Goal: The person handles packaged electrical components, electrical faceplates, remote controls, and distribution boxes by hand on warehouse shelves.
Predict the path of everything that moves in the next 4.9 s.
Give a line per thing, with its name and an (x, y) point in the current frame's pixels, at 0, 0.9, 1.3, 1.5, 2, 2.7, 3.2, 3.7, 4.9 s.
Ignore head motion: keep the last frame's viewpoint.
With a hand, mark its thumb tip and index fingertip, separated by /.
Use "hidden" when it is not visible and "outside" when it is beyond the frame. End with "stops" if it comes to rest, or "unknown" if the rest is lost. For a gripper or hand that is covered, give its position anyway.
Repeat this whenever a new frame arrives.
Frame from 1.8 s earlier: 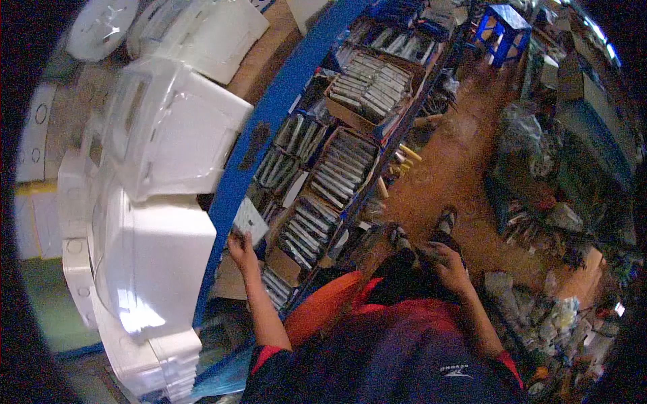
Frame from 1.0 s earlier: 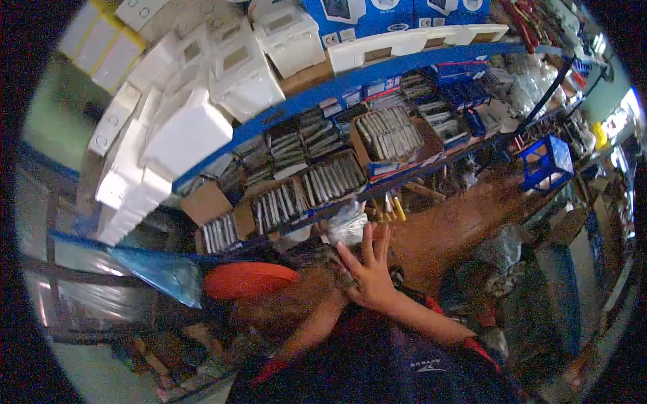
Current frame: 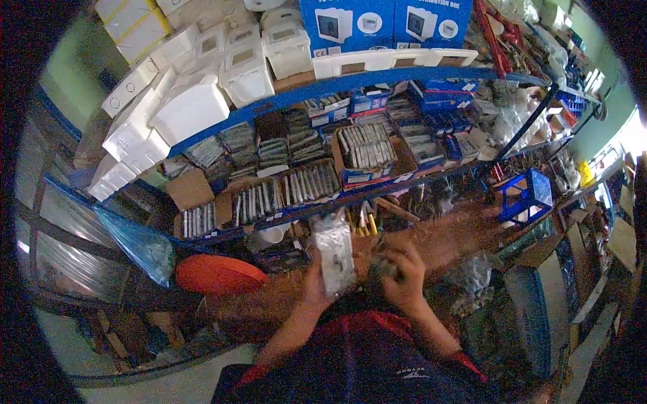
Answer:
white faceplate in clear plastic bag: (336, 258) (323, 268) (298, 257) (322, 287) (308, 280) (284, 267) (295, 273) (296, 273) (316, 295)
dark patterned cleaning cloth: (382, 263) (352, 249) (321, 272) (320, 258) (288, 280) (333, 275) (335, 280) (340, 279) (312, 247)
left hand: (313, 250)/(341, 241) (298, 255)/(310, 241) (288, 262)/(275, 243) (298, 278)/(305, 253) (282, 273)/(295, 242) (258, 259)/(258, 241) (260, 258)/(268, 245) (253, 253)/(261, 251) (322, 296)/(326, 278)
right hand: (373, 272)/(374, 253) (361, 256)/(358, 236) (321, 296)/(313, 284) (317, 274)/(311, 260) (294, 291)/(292, 246) (322, 292)/(322, 275) (324, 288)/(328, 276) (327, 287)/(329, 280) (306, 252)/(313, 243)

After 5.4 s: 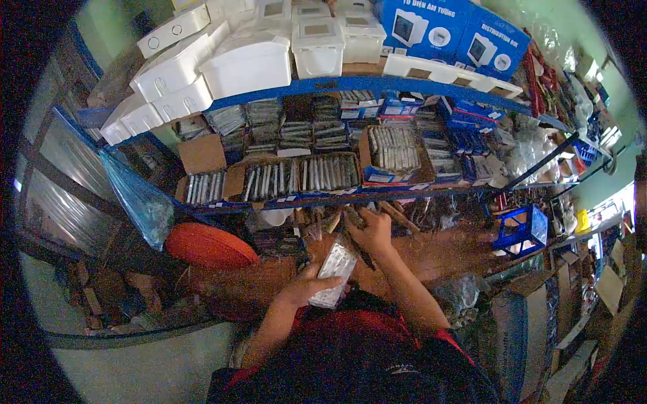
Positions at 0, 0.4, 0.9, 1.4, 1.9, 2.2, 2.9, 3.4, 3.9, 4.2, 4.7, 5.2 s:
white faceplate in clear plastic bag: (333, 273) (319, 288) (328, 285) (289, 286) (319, 301) (311, 278) (315, 260) (322, 253) (324, 241) (314, 250) (321, 260) (326, 262)
dark patterned cleaning cloth: (355, 226) (338, 257) (340, 243) (385, 234) (360, 246) (368, 239) (358, 277) (325, 280) (328, 266) (342, 295) (338, 274) (348, 270)
left hand: (341, 281)/(343, 267) (333, 298)/(332, 274) (336, 293)/(339, 276) (283, 278)/(302, 282) (305, 291)/(315, 289) (285, 256)/(320, 261) (292, 243)/(317, 240) (298, 248)/(324, 246) (301, 245)/(331, 241) (284, 239)/(323, 230) (294, 245)/(332, 241) (301, 247)/(334, 241)
right hand: (348, 217)/(359, 215) (336, 256)/(320, 247) (334, 244)/(340, 231) (384, 219)/(385, 211) (352, 242)/(355, 227) (373, 228)/(370, 212) (359, 289)/(356, 274) (329, 294)/(324, 275) (333, 284)/(326, 256) (348, 311)/(335, 291) (343, 295)/(334, 270) (352, 289)/(344, 261)

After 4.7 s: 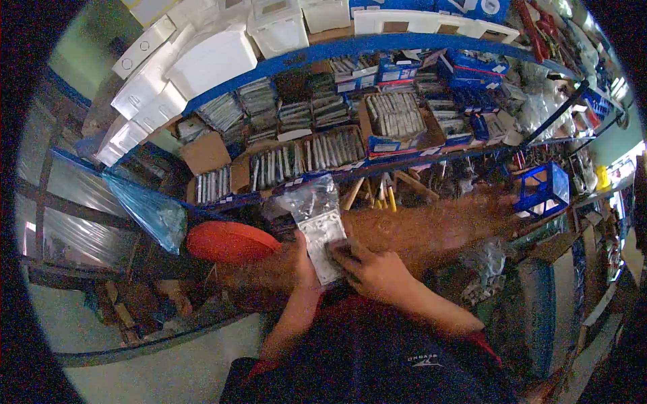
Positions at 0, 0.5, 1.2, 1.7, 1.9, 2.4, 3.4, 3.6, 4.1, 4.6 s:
white faceplate in clear plastic bag: (323, 241) (328, 243) (338, 249) (330, 243) (333, 241) (323, 225) (337, 235) (329, 233) (300, 213) hidden
dark patterned cleaning cloth: (343, 255) (352, 250) (383, 265) (365, 284) (375, 263) (339, 277) (357, 287) (387, 244) (331, 223) (340, 230)
left hand: (293, 230)/(333, 220) (300, 231)/(336, 220) (305, 232)/(344, 226) (298, 233)/(329, 224) (299, 228)/(336, 216) (290, 226)/(320, 205) (302, 234)/(345, 216) (297, 227)/(338, 211) (284, 217)/(305, 204) unknown
right hand: (350, 277)/(337, 251) (359, 269)/(346, 241) (383, 274)/(378, 244) (376, 303)/(362, 278) (376, 277)/(375, 246) (349, 300)/(337, 271) (353, 267)/(351, 264) (398, 229)/(392, 224) (345, 292)/(334, 268) (322, 279)/(303, 251)

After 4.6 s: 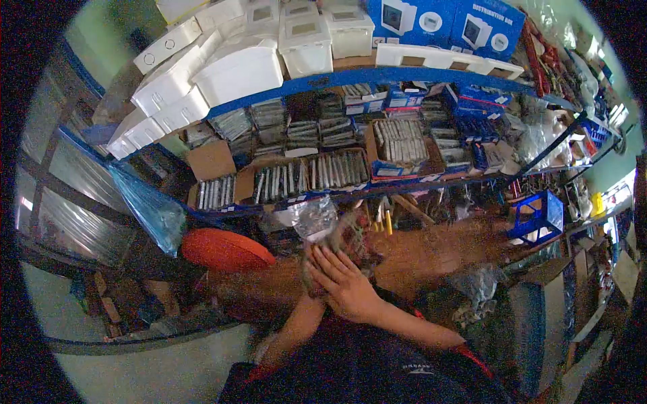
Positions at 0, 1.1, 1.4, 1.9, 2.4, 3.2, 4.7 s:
dark patterned cleaning cloth: (346, 247) (307, 261) (317, 245) (305, 244) (309, 244) (314, 246) (402, 221)
right hand: (324, 292)/(310, 264) (311, 269)/(303, 259) (321, 251)/(318, 244) (310, 255)/(310, 252) (309, 258)/(309, 252) (312, 261)/(311, 253) (450, 229)/(423, 205)

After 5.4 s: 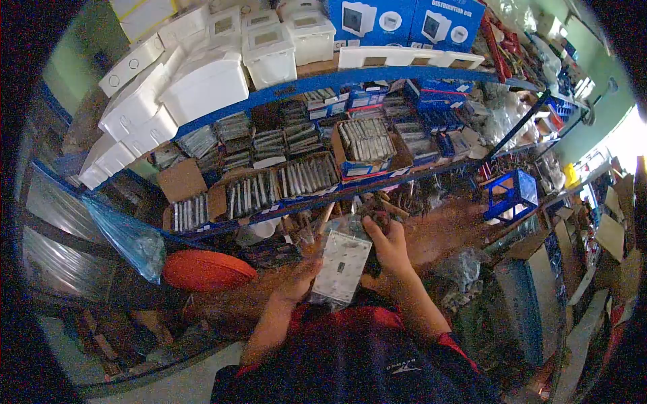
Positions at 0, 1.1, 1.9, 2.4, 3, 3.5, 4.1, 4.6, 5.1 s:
white faceplate in clear plastic bag: (341, 267) (344, 269) (342, 267) (345, 274) (337, 274) (340, 277) (350, 289) (333, 273) (326, 249)
dark patterned cleaning cloth: (376, 228) (361, 234) (344, 225) (363, 250) (356, 245) (360, 236) (382, 225) (333, 260) (356, 289)
left hand: (323, 262)/(330, 248) (338, 239)/(336, 236) (328, 233)/(322, 219) (334, 244)/(332, 240) (331, 247)/(336, 244) (344, 286)/(341, 256) (346, 305)/(353, 284) (317, 257)/(340, 254) (297, 235)/(329, 229)
right hand: (365, 221)/(364, 218) (352, 238)/(355, 224) (340, 236)/(344, 211) (369, 221)/(351, 223) (353, 237)/(354, 243) (367, 232)/(356, 222) (386, 208)/(380, 214) (346, 280)/(342, 268) (358, 298)/(358, 285)

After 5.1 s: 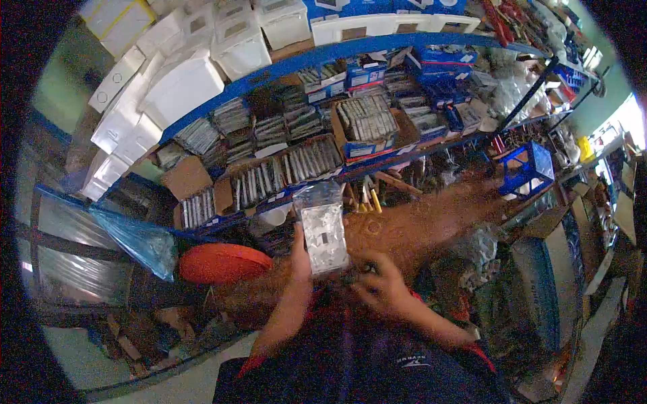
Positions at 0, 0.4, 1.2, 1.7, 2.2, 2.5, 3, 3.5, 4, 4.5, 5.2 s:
white faceplate in clear plastic bag: (325, 236) (341, 224) (321, 225) (330, 246) (329, 247) (331, 250) (318, 237) (315, 241) (327, 241) (337, 251) (336, 249)
dark patterned cleaning cloth: (356, 278) (327, 236) (324, 244) (354, 207) (345, 257) (350, 210) (348, 277) (331, 226) (380, 269) (382, 271) (397, 253)
left hand: (293, 224)/(328, 215) (314, 239)/(333, 230) (297, 232)/(322, 223) (299, 234)/(331, 224) (297, 235)/(332, 230) (303, 234)/(335, 228) (291, 226)/(312, 217) (298, 227)/(321, 218) (295, 225)/(325, 218) (301, 231)/(332, 222) (299, 230)/(337, 221)
right hand: (358, 287)/(357, 274) (335, 255)/(334, 244) (332, 280)/(320, 261) (360, 232)/(356, 214) (352, 280)/(343, 269) (375, 232)/(371, 214) (358, 287)/(350, 275) (344, 260)/(333, 241) (383, 246)/(380, 243) (363, 264)/(365, 260) (410, 217)/(403, 210)

